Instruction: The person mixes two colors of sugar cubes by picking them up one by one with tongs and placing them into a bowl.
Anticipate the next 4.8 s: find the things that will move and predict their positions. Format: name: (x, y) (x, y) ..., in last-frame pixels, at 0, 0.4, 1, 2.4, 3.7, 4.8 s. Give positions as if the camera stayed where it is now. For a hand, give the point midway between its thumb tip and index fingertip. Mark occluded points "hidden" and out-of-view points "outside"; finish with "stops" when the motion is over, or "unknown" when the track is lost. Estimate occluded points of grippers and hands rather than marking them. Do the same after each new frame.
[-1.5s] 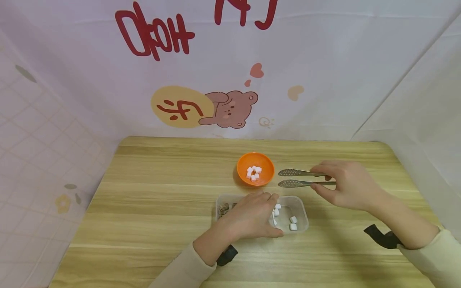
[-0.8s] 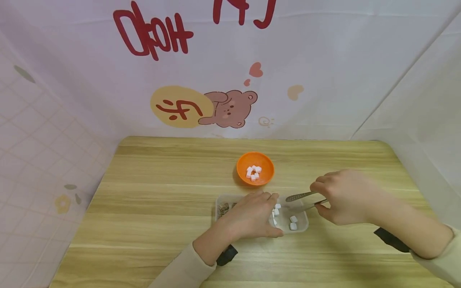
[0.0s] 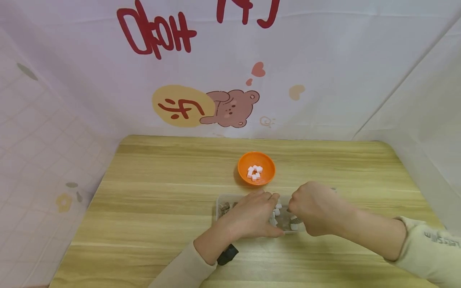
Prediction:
metal tongs: (297, 218) (291, 218) (301, 208) (294, 167) (308, 204) (303, 210)
right hand: (315, 214) (310, 215) (316, 210) (299, 171) (319, 210) (318, 214)

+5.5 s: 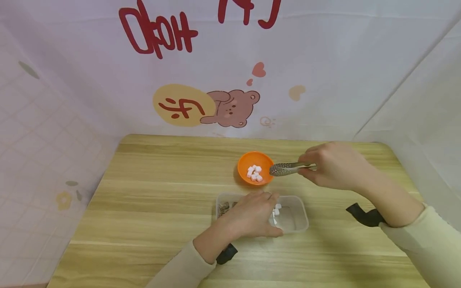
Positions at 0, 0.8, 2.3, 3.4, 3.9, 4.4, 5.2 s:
metal tongs: (295, 168) (296, 164) (297, 209) (302, 206) (310, 191) (295, 169) (311, 177)
white sugar cube: (277, 212) (277, 212) (277, 212) (279, 207) (281, 189) (269, 165) (262, 172)
right hand: (304, 175) (300, 169) (308, 216) (308, 209) (315, 196) (301, 174) (316, 183)

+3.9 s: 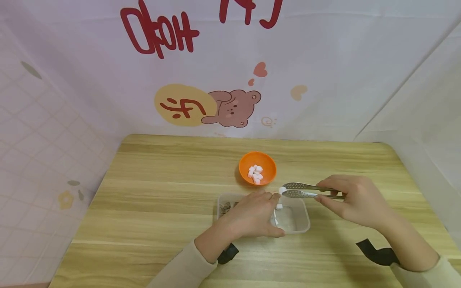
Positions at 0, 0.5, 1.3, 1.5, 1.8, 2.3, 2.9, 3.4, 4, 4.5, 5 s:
metal tongs: (312, 191) (296, 169) (312, 178) (318, 184) (322, 198) (311, 209) (297, 210) (299, 209) (317, 200) (298, 173) (285, 171)
white sugar cube: (282, 190) (270, 166) (264, 172) (264, 172) (264, 172) (264, 172) (264, 172) (264, 172) (264, 172) (264, 172) hidden
white sugar cube: (279, 206) (279, 206) (279, 206) (279, 206) (279, 206) (279, 206) (279, 206) (279, 209) (286, 195) (272, 167) (247, 169)
right hand: (316, 196) (302, 175) (318, 183) (321, 188) (325, 200) (316, 211) (311, 219) (312, 216) (323, 205) (305, 181) (290, 176)

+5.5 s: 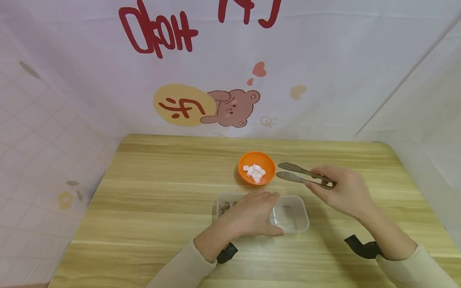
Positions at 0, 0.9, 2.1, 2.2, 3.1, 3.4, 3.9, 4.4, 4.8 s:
metal tongs: (305, 175) (309, 210) (293, 217) (293, 216) (316, 206) (316, 199) (301, 176) (285, 172) (295, 175)
white sugar cube: (275, 221) (275, 221) (275, 221) (275, 221) (284, 206) (283, 197) (273, 170) (258, 174) hidden
right hand: (311, 182) (314, 214) (305, 221) (305, 221) (321, 210) (318, 204) (306, 182) (290, 177) (300, 181)

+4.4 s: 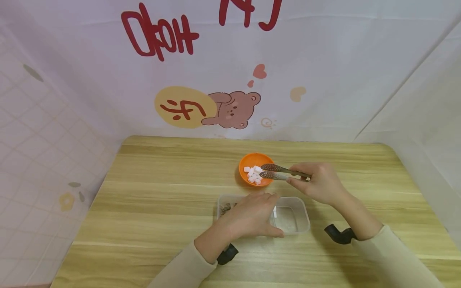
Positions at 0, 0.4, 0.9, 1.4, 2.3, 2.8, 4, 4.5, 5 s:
metal tongs: (286, 174) (296, 177) (315, 192) (316, 207) (296, 213) (296, 213) (307, 187) (292, 172) (305, 177)
white sugar cube: (275, 215) (275, 215) (275, 215) (275, 215) (275, 215) (276, 215) (275, 184) (264, 179) (264, 179)
right hand: (291, 178) (301, 182) (321, 197) (318, 209) (304, 218) (305, 218) (311, 193) (298, 177) (309, 183)

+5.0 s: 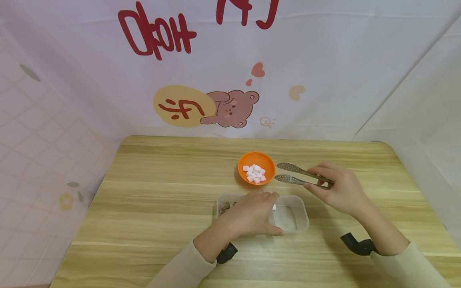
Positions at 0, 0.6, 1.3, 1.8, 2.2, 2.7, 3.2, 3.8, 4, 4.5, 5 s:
metal tongs: (304, 176) (317, 200) (300, 208) (295, 207) (294, 209) (294, 209) (294, 207) (314, 206) (319, 197) (293, 170) (305, 172)
white sugar cube: (274, 207) (274, 207) (274, 207) (274, 207) (274, 207) (274, 208) (275, 208) (284, 205) (286, 193) (267, 163) hidden
right hand: (308, 182) (321, 204) (307, 212) (306, 213) (306, 213) (305, 214) (307, 213) (318, 209) (323, 202) (298, 176) (309, 177)

